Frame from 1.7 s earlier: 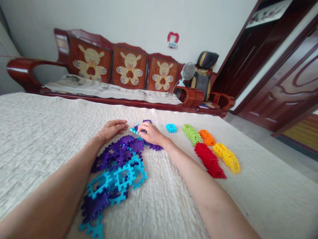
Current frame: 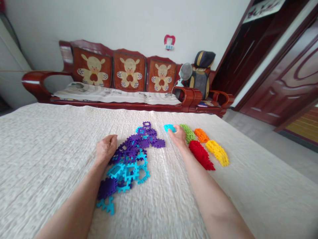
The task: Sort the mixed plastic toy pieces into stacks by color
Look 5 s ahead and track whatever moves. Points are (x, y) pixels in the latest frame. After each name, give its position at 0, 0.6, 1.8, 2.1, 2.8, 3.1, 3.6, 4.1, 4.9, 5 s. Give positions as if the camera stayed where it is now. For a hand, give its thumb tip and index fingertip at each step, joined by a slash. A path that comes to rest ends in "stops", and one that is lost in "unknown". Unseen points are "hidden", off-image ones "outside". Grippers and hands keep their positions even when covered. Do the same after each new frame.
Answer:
light blue square frame piece: (142, 158) (142, 158) (141, 158) (143, 155) (149, 149) (149, 149) (153, 148) (152, 149) (171, 129) (170, 129)
left hand: (115, 137)/(117, 138) (115, 138)/(118, 137) (118, 139)/(122, 137) (118, 139)/(122, 137) (123, 137)/(126, 135) (124, 139)/(127, 136) stops
right hand: (169, 130)/(172, 127) (166, 129)/(167, 125) (144, 155)/(142, 153) (147, 153)/(149, 153) (148, 154)/(150, 142) (145, 152)/(149, 143) (153, 151)/(150, 138) (149, 150)/(152, 140) (168, 130)/(173, 124) (168, 131)/(173, 124)

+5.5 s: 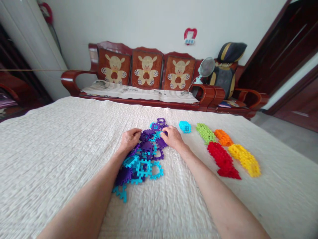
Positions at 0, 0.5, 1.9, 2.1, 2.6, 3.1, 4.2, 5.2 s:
light blue window grid piece: (158, 135) (161, 136) (182, 137) (182, 142) (182, 143) (188, 128) stops
right hand: (162, 133)/(161, 133) (161, 136)/(162, 131) (187, 138)/(185, 135) (186, 148)/(183, 140) (182, 145)/(183, 136) (185, 130)/(191, 124) (177, 137)/(177, 136) (158, 127)/(153, 122)

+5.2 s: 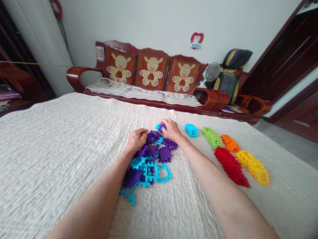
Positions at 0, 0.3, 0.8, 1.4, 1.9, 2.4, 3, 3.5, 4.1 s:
light blue cutout toy piece: (158, 127) (158, 127) (158, 126) (169, 128) (191, 151) (190, 151) (196, 132) stops
left hand: (146, 133)/(149, 132) (146, 133)/(149, 132) (145, 133)/(149, 132) (145, 133)/(149, 131) (141, 133)/(143, 131) (136, 137)/(140, 135) (137, 136)/(140, 135) (137, 136)/(140, 136) (140, 137)/(144, 136)
right hand: (164, 129)/(159, 123) (166, 134)/(163, 131) (159, 131)/(156, 125) (169, 128)/(168, 122) (189, 153)/(192, 142) (189, 154)/(192, 144) (192, 134)/(200, 127) (191, 134)/(199, 127) (164, 143)/(157, 140)

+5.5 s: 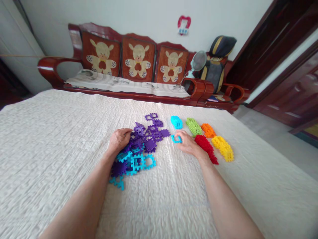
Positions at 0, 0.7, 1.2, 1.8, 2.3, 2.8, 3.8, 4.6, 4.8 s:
light blue square frame piece: (177, 139) (180, 124) stops
light blue round-hole piece: (149, 162) (149, 162) (149, 162) (149, 162) (149, 162) (149, 162) (149, 162) (154, 158) (154, 159)
light blue square frame piece: (138, 162) (138, 162) (138, 162) (138, 162) (138, 162) (138, 162) (138, 162) (149, 158) (149, 158)
light blue arch-hole piece: (124, 157) (124, 157) (124, 157) (124, 157) (123, 158) (137, 155) (132, 153) stops
light blue triangular toy piece: (118, 183) (118, 183) (118, 183) (118, 183) (118, 182) (121, 179) (128, 173) stops
left hand: (129, 132)/(133, 131) (129, 133)/(132, 131) (129, 133)/(132, 131) (127, 132)/(130, 129) (125, 155)/(121, 144) (141, 159)/(134, 143) (125, 145)/(125, 139) (130, 143)/(129, 138) (130, 143)/(130, 138)
right hand: (179, 143)/(175, 138) (177, 126)/(182, 119) (176, 126)/(182, 119) (167, 133)/(166, 127) (162, 139)/(163, 131) (163, 148)/(161, 146) (162, 149)/(161, 146) (153, 163)/(153, 151) (151, 165)/(151, 151)

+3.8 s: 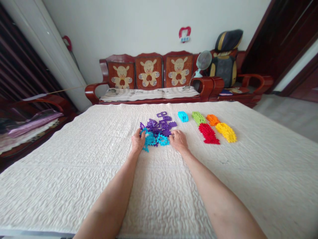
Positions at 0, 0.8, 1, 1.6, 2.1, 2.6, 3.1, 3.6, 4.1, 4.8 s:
light blue round-hole piece: (164, 141) (164, 139) (164, 140) (166, 137) (180, 128) (183, 128) (185, 132) (184, 122) (186, 118) (186, 118)
light blue square frame piece: (160, 139) (160, 138) (160, 139) (162, 134) (177, 135) stops
right hand: (171, 135)/(170, 133) (164, 142)/(163, 135) (163, 145)/(162, 135) (165, 140)/(163, 133) (178, 131)/(179, 128) (181, 132)/(185, 125) (184, 132)/(189, 128) (181, 127)/(187, 121) (184, 120)/(188, 114) (184, 120)/(186, 114)

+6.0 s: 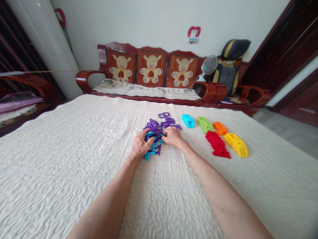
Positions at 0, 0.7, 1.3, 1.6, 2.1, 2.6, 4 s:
light blue arch-hole piece: (151, 135) (167, 131) (185, 134) (185, 133) (186, 133) (189, 130) (192, 123)
right hand: (162, 136)/(163, 136) (168, 129)/(166, 129) (189, 132)/(190, 129) (181, 132)/(188, 131) (184, 134)/(189, 127) (187, 132)/(192, 125) (189, 124)/(196, 120)

